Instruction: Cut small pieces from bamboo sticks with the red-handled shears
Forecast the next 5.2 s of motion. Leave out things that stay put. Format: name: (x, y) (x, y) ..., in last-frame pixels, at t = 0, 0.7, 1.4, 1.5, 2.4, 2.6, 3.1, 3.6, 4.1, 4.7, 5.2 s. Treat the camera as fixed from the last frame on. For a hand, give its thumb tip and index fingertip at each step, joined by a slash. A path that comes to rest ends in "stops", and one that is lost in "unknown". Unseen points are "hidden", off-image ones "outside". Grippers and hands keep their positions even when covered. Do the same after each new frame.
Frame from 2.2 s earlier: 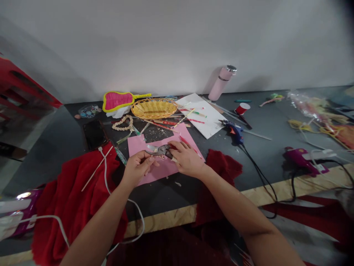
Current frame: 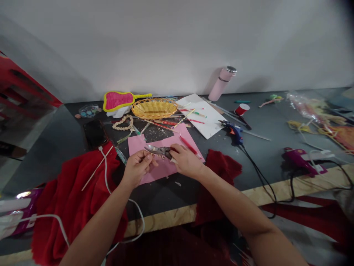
red-handled shears: (166, 151) (175, 145) (168, 146) (165, 146) (181, 147) stops
short bamboo stick: (150, 153) (147, 149) (146, 150) (145, 148) (147, 149) (146, 149) (146, 149) (146, 149) (147, 149) (150, 150) (158, 156)
small cut bamboo piece: hidden hidden hidden hidden hidden hidden hidden hidden hidden (168, 139) (161, 155)
left hand: (154, 155)/(152, 159) (149, 151)/(149, 155) (150, 152)/(148, 149) (149, 152)/(147, 148) (150, 152)/(149, 149) (151, 152)/(149, 149) (150, 152)/(148, 149) (150, 152)/(148, 148) (150, 152)/(149, 148) (151, 153)/(152, 149) (159, 158)/(159, 156)
right hand: (174, 158)/(169, 157) (177, 153)/(178, 149) (173, 142)/(167, 138) (169, 142)/(164, 139) (170, 153)/(162, 153) (168, 153)/(161, 153) (163, 157)/(160, 156) (162, 156)/(163, 154) (164, 155)/(159, 153) (171, 144)/(166, 145) (165, 156)/(162, 154)

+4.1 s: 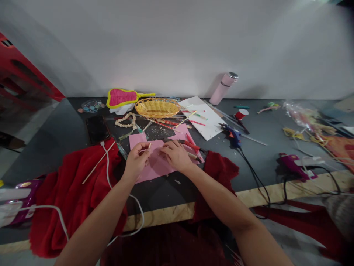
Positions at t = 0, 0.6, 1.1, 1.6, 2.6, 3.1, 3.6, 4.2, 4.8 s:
short bamboo stick: (149, 146) (152, 147) (160, 154) stops
small cut bamboo piece: hidden (170, 138) (163, 153) (163, 153) (164, 157) stops
left hand: (153, 149)/(151, 146) (154, 150)/(154, 146) (162, 155)/(161, 154) (162, 155)/(163, 156) stops
right hand: (165, 153)/(160, 151) (173, 143)/(168, 144) (167, 154)/(164, 151) (164, 154)/(162, 153) (165, 155)/(161, 155) (165, 155)/(161, 154) (165, 154)/(162, 155) stops

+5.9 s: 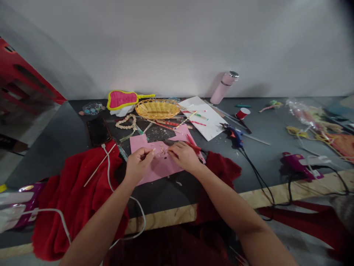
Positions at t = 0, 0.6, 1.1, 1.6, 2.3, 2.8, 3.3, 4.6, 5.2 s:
red-handled shears: (187, 146) (181, 145) (182, 142) (170, 144) (166, 148) stops
short bamboo stick: (154, 150) (153, 149) (153, 149) (146, 144) (150, 148) (150, 152) stops
left hand: (155, 153)/(156, 155) (154, 152)/(155, 155) (154, 152)/(155, 155) (147, 146)/(148, 148) (151, 151)/(153, 154) (153, 152)/(155, 156) (153, 152)/(154, 154) (152, 153)/(152, 153) (152, 152)/(152, 155)
right hand: (169, 152)/(166, 153) (180, 152)/(184, 149) (186, 147)/(187, 148) (179, 156)/(172, 152) (173, 160)/(168, 153) (171, 158)/(166, 144) (171, 155)/(165, 144) (172, 155)/(167, 141) (172, 155)/(166, 144)

